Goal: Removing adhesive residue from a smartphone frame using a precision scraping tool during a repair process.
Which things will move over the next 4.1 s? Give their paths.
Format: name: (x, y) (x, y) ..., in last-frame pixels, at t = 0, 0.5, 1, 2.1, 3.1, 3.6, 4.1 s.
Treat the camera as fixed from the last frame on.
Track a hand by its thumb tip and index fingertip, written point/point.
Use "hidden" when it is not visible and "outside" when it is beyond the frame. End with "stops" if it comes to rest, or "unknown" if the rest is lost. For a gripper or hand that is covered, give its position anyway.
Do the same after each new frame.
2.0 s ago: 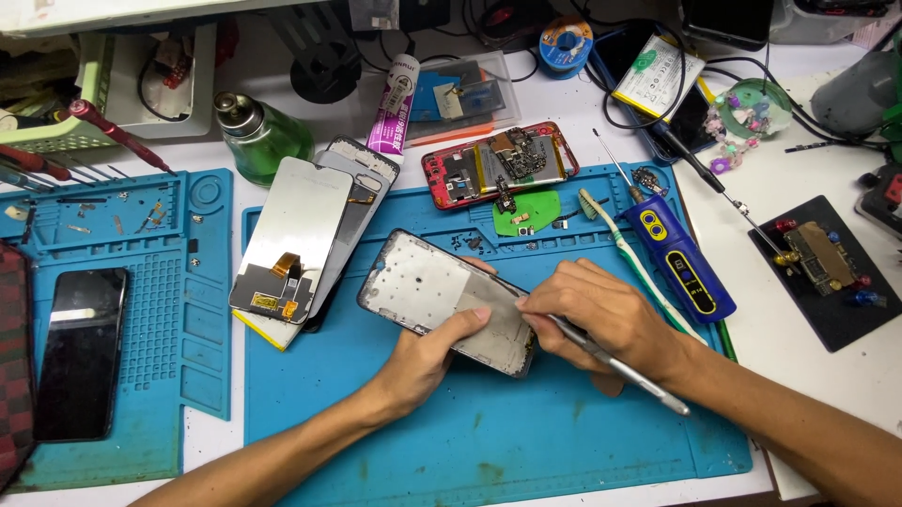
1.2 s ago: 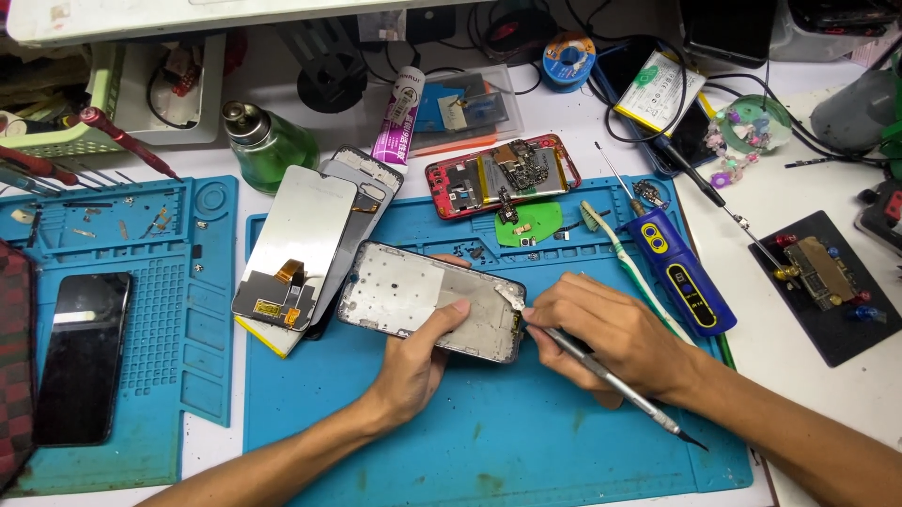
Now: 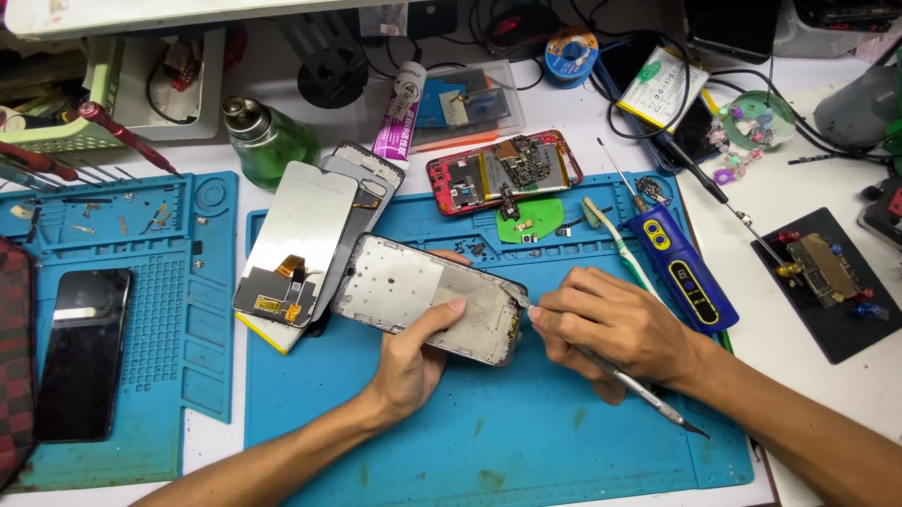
silver smartphone frame: (431, 300) (429, 300) (432, 299) (461, 313) (475, 326) (503, 357) (492, 350)
metal precision scraping knife: (609, 365) (608, 366) (613, 369) (598, 371) (595, 374) (591, 371) (582, 369)
left hand: (458, 308)/(457, 277) (458, 304)/(456, 269) (462, 300)/(473, 286) (502, 324)/(515, 312) (505, 317)/(514, 293) (512, 366)/(524, 369) (505, 347)/(513, 360)

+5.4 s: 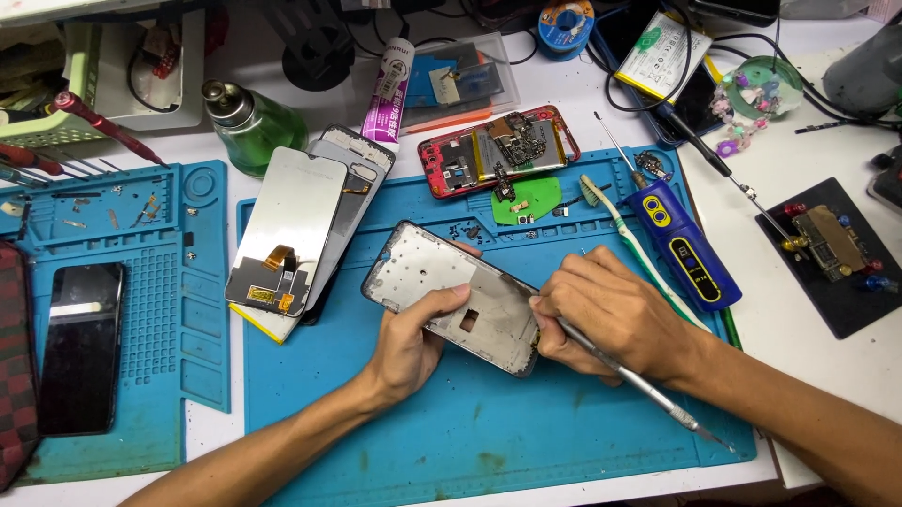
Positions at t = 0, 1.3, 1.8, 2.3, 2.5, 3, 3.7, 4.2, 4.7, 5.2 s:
silver smartphone frame: (454, 299) (444, 286) (443, 285) (440, 283) (441, 284) (457, 302) (476, 318) (499, 346) (482, 324) (465, 314)
metal precision scraping knife: (613, 365) (644, 325) (640, 349) (636, 350) (636, 348) (616, 358) (607, 355) (587, 353) (612, 320) (603, 339)
left hand: (474, 276)/(477, 285) (443, 275)/(475, 273) (436, 275)/(470, 264) (435, 273)/(463, 260) (436, 272)/(463, 263) (469, 283)/(481, 264) (500, 297)/(504, 289) (515, 324)/(523, 331) (503, 306)/(512, 319) (479, 303)/(495, 274)
right hand: (538, 305)/(550, 323) (582, 270)/(581, 270) (557, 295)/(567, 303) (556, 297)/(565, 305) (559, 295)/(565, 304) (532, 305)/(548, 320) (529, 304)/(540, 314) (518, 295)/(524, 299) (529, 264)/(520, 251) (529, 286)/(525, 269)

